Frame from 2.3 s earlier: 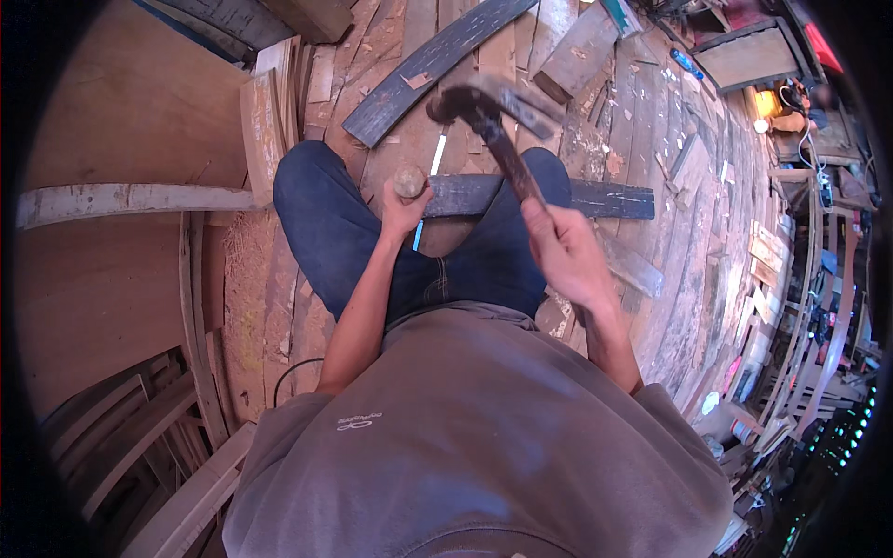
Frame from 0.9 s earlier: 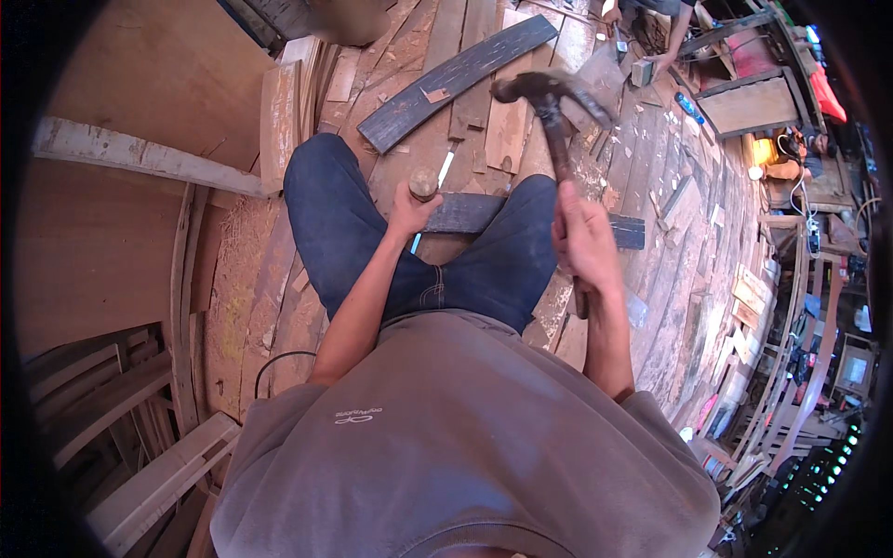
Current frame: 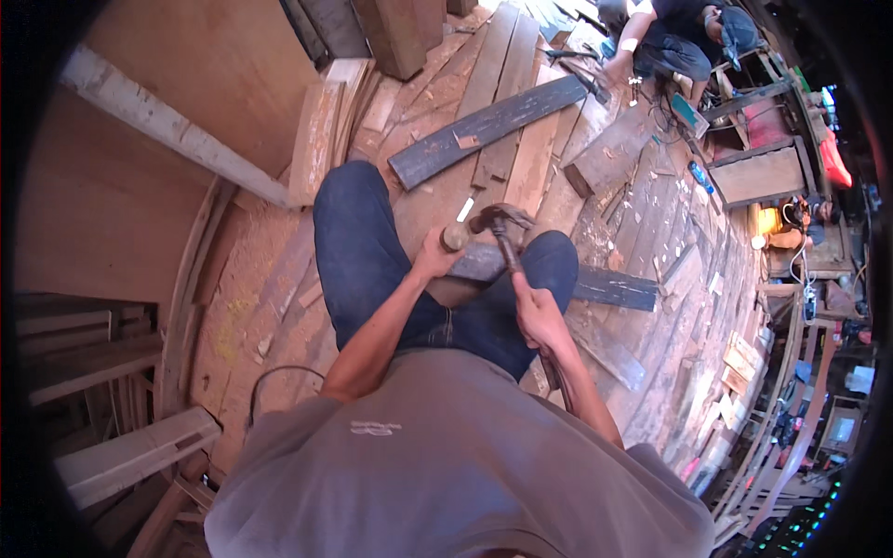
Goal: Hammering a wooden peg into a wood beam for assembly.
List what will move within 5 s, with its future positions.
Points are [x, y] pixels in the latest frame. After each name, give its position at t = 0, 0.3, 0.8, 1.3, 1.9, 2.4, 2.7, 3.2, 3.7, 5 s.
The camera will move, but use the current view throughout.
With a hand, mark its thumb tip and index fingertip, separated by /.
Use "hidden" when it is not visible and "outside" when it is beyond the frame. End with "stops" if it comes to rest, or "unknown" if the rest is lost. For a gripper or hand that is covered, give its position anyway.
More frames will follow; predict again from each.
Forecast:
claw hammer: [513, 265] [560, 232] [546, 225] [533, 218] [518, 279] [679, 218] [548, 264] [586, 251] [532, 290] [612, 256]
wooden-handled chisel: [452, 240] [436, 219] [455, 236] [474, 266] [462, 258] [465, 245] [457, 252] [489, 265] [472, 260] [477, 274]
left hand: [467, 250]/[458, 227] [457, 234]/[445, 218] [468, 248]/[465, 234] [481, 270]/[479, 253] [481, 258]/[468, 245] [476, 250]/[467, 230] [471, 256]/[458, 232] [497, 268]/[487, 257] [487, 263]/[483, 246] [486, 280]/[483, 255]
right hand: [514, 266]/[520, 306] [567, 247]/[564, 290] unknown

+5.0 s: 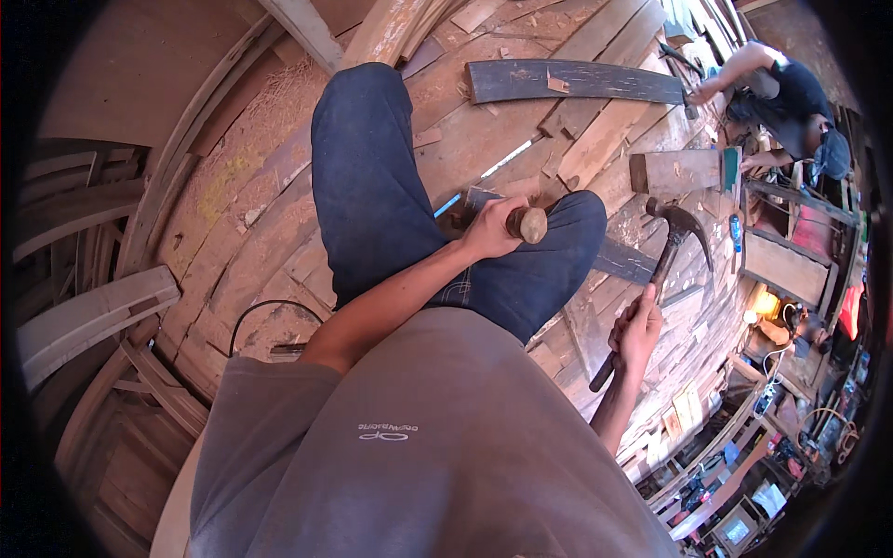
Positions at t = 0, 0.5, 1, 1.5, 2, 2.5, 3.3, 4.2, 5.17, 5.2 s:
claw hammer: [659, 276] [632, 305] [621, 295] [627, 329] [640, 353] [627, 356] [620, 349] [623, 360] [616, 376] [615, 377]
wooden-handled chisel: [518, 223] [463, 103] [565, 292] [573, 295] [596, 309] [586, 314] [576, 314] [579, 324] [573, 338] [572, 339]
dark wooden beam with tenon: [606, 255] [606, 255] [606, 255] [606, 255] [543, 221] [560, 218] [595, 232] [582, 222] [602, 226] [600, 226]
left hand: [524, 233]/[532, 208] [500, 118]/[489, 109] [570, 302]/[581, 288] [540, 214]/[561, 189] [461, 215]/[451, 211] [464, 172]/[461, 174] [484, 121]/[484, 115] [500, 162]/[491, 153] [537, 160]/[535, 137] [534, 163]/[535, 139]
right hand: [652, 286]/[634, 317] [628, 311]/[608, 339] [584, 303]/[595, 300] [603, 333]/[604, 326] [621, 353]/[619, 345] [610, 356]/[609, 346] [596, 348]/[604, 343] [600, 363]/[606, 353] [592, 378]/[599, 375] [592, 378]/[598, 375]

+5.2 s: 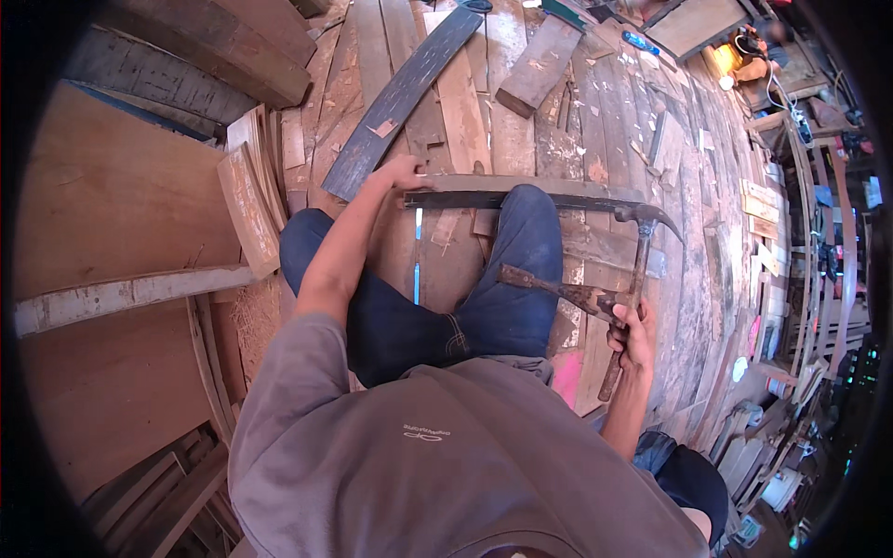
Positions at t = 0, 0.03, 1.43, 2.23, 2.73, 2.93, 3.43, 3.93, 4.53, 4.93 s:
claw hammer: [636, 285] [636, 286] [658, 319] [654, 318] [646, 327] [646, 314] [662, 314] [656, 320] [672, 308] [670, 327]
wooden-handled chisel: [572, 293] [572, 294] [600, 309] [592, 306] [586, 308] [590, 294] [603, 292] [594, 303] [608, 288] [612, 298]
dark wooden beam with tenon: [508, 191] [508, 192] [564, 196] [540, 200] [538, 206] [540, 200] [530, 185] [533, 191] [547, 209] [553, 194]
left hand: [434, 191]/[419, 174] [436, 194]/[421, 175] [450, 241]/[432, 212] [475, 243]/[474, 243] [484, 237]/[481, 246] [481, 227]/[481, 240] [460, 188]/[495, 216] [473, 190]/[503, 219] [529, 204]/[522, 222] [522, 210]/[516, 224]
right hand: [616, 307]/[622, 297] [616, 308]/[623, 297] [635, 334]/[641, 325] [634, 333]/[639, 325] [619, 339]/[628, 334] [621, 321]/[628, 318] [638, 321]/[643, 313] [630, 329]/[636, 323] [649, 313]/[655, 312] [654, 330]/[656, 328]

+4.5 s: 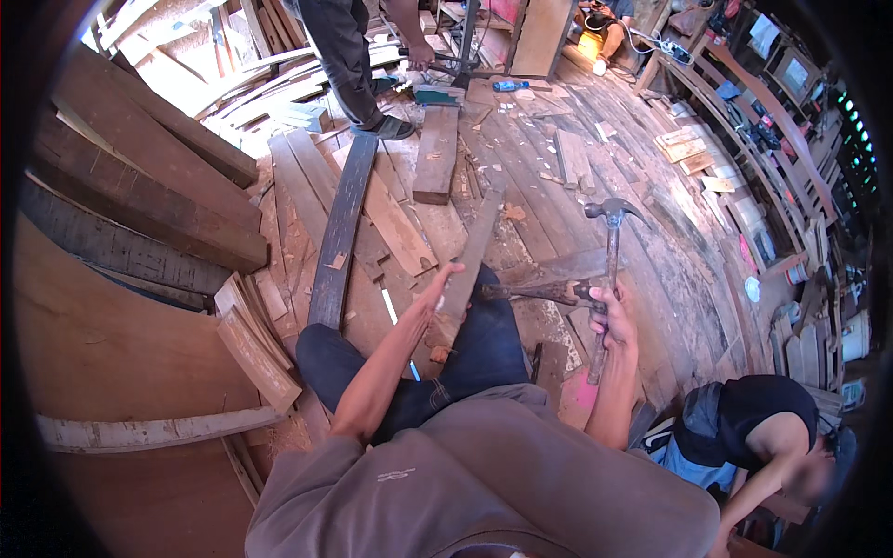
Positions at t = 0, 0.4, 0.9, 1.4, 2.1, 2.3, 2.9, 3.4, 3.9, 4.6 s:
claw hammer: [611, 273] [626, 290] [632, 296] [627, 306] [688, 345] [685, 344] [683, 355] [674, 346] [656, 332] [591, 312]
wooden-handled chisel: [550, 292] [563, 299] [575, 306] [567, 314] [632, 339] [625, 339] [624, 353] [612, 348] [594, 336] [532, 311]
dark wooden beam with tenon: [470, 261] [469, 247] [470, 240] [464, 251] [457, 215] [444, 225] [447, 225] [448, 228] [448, 223] [456, 213]
left hand: [463, 266]/[470, 284] [461, 273]/[467, 288] [460, 275]/[471, 288] [456, 278]/[470, 292] [457, 246]/[460, 257] [450, 269]/[444, 270] [453, 274]/[450, 280] [466, 281]/[442, 278] [464, 280]/[438, 272] [479, 267]/[449, 257]
right hand: [593, 289]/[600, 286] [612, 301]/[616, 299] [620, 304]/[620, 303] [617, 316]/[615, 313] [680, 357]/[672, 353] [681, 355]/[673, 352] [677, 371]/[668, 365] [669, 362]/[661, 358] [651, 347]/[644, 342] [567, 315]/[576, 319]

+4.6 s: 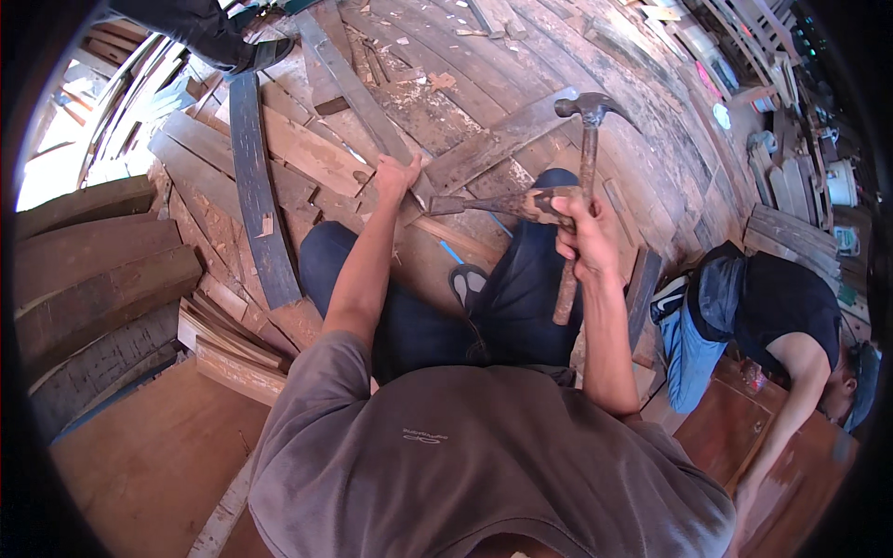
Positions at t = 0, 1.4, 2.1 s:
claw hammer: [585, 188] [533, 220] [523, 220]
wooden-handled chisel: [508, 205] [501, 220] [491, 225]
dark wooden beam with tenon: [367, 112] [389, 124] [389, 124]
left hand: [418, 158]/[380, 160] [509, 226]/[507, 206] [492, 234]/[498, 213]
right hand: [556, 200]/[567, 200] [512, 206]/[518, 211] [498, 211]/[502, 217]

